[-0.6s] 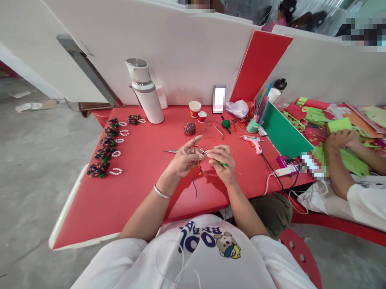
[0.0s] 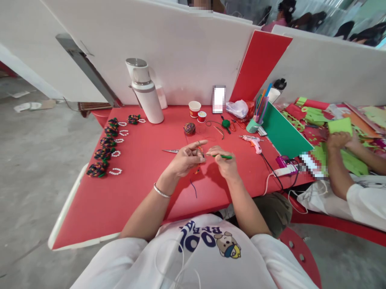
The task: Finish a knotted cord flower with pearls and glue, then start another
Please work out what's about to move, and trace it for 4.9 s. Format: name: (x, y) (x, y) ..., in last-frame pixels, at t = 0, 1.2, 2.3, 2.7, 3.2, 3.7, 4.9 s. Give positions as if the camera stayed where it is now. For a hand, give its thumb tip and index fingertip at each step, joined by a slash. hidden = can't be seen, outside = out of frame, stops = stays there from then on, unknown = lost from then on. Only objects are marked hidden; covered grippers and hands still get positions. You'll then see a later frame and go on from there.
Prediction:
green-handled crochet hook: (225, 157) (226, 161) (226, 160) (232, 154) (221, 165) (236, 153) (227, 162)
right hand: (215, 156)/(209, 155) (211, 160)/(207, 157) (212, 158)/(207, 155) (221, 154)/(214, 156) (209, 157)/(205, 154) (223, 153)/(217, 155) (212, 160)/(208, 157)

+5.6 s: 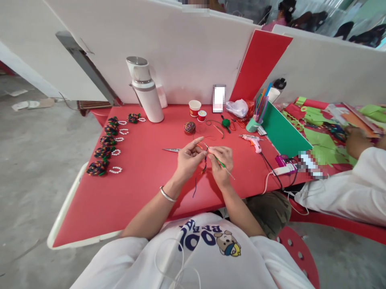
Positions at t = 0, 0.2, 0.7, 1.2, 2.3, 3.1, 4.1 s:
green-handled crochet hook: (221, 165) (221, 165) (236, 154) (226, 159) (234, 155) stops
left hand: (211, 153)/(205, 138) (209, 154)/(207, 140) (205, 158)/(208, 150) (211, 155)/(210, 144) (207, 157)/(207, 146) (205, 154)/(205, 144) (205, 156)/(206, 147)
right hand: (208, 154)/(206, 152) (210, 157)/(206, 153) (223, 154)/(217, 156) (214, 155)/(210, 152) (219, 155)/(214, 156) (215, 154)/(211, 154) (218, 155)/(214, 155)

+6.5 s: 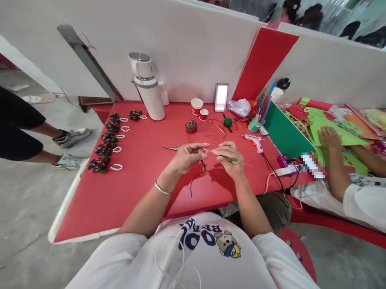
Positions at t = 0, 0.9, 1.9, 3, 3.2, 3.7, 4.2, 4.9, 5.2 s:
green-handled crochet hook: (231, 159) (230, 159) (228, 163) (225, 165) (225, 169) (241, 153) (228, 164) (241, 155) (228, 163)
left hand: (209, 157)/(210, 146) (211, 158)/(212, 146) (215, 156)/(213, 144) (215, 155)/(213, 140) (215, 157)/(215, 142) (211, 162)/(215, 151) (213, 157)/(214, 140) (209, 166)/(215, 156) (213, 162)/(217, 147)
right hand: (216, 157)/(212, 154) (216, 156)/(212, 153) (216, 157)/(211, 155) (214, 156)/(210, 154) (215, 159)/(211, 154) (229, 152)/(224, 156) (216, 155)/(212, 153) (227, 157)/(223, 159) (217, 159)/(213, 156)

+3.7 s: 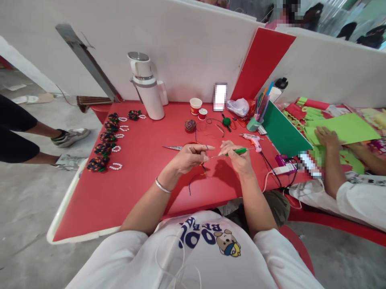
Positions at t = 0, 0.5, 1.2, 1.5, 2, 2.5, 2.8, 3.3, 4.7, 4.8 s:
green-handled crochet hook: (239, 151) (226, 162) (240, 153) (226, 161) (225, 168) (236, 160) (228, 161) (236, 158) (230, 157) (229, 160)
left hand: (210, 160)/(214, 150) (212, 156)/(213, 139) (207, 164)/(214, 155) (212, 161)/(216, 145) (215, 154)/(212, 142) (209, 157)/(211, 147) (215, 156)/(213, 142) (211, 158)/(213, 149) (214, 163)/(217, 156) (215, 163)/(217, 158)
right hand: (228, 151)/(223, 154) (215, 154)/(211, 152) (226, 155)/(221, 157) (216, 158)/(211, 154) (212, 159)/(209, 155) (222, 158)/(217, 156) (217, 156)/(212, 153) (222, 156)/(217, 154) (222, 156)/(216, 154) (218, 157)/(214, 154)

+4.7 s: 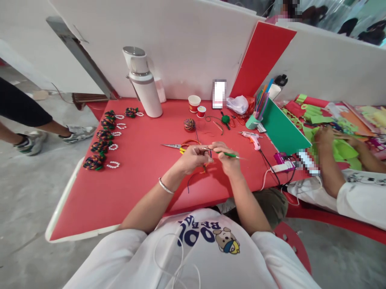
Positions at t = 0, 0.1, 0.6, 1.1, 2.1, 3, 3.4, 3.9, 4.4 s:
green-handled crochet hook: (229, 155) (228, 158) (229, 160) (224, 168) (226, 162) (228, 159) (224, 168) (235, 151) (229, 159)
left hand: (213, 161)/(216, 154) (214, 161)/(215, 155) (215, 152)/(213, 144) (214, 153)/(213, 143) (214, 154)/(214, 142) (215, 154)/(213, 144) (215, 152)/(214, 143) (212, 155)/(212, 146) (212, 154)/(212, 145)
right hand: (221, 153)/(214, 151) (217, 154)/(212, 151) (217, 155)/(212, 153) (214, 159)/(211, 154) (216, 156)/(212, 152) (217, 154)/(213, 151) (214, 159)/(211, 153) (224, 152)/(217, 152) (216, 156)/(211, 152)

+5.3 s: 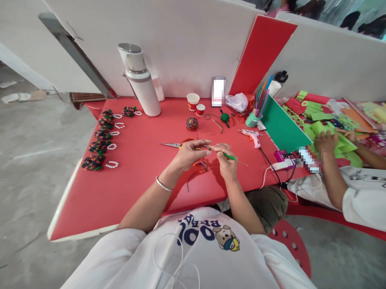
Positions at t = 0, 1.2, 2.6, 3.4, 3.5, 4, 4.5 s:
green-handled crochet hook: (228, 157) (226, 160) (220, 168) (224, 164) (220, 165) (238, 150) (229, 158)
right hand: (218, 152)/(213, 151) (214, 153)/(210, 150) (211, 157)/(208, 152) (212, 154)/(209, 151) (210, 155)/(208, 151) (225, 151)/(218, 152) (218, 152)/(214, 149)

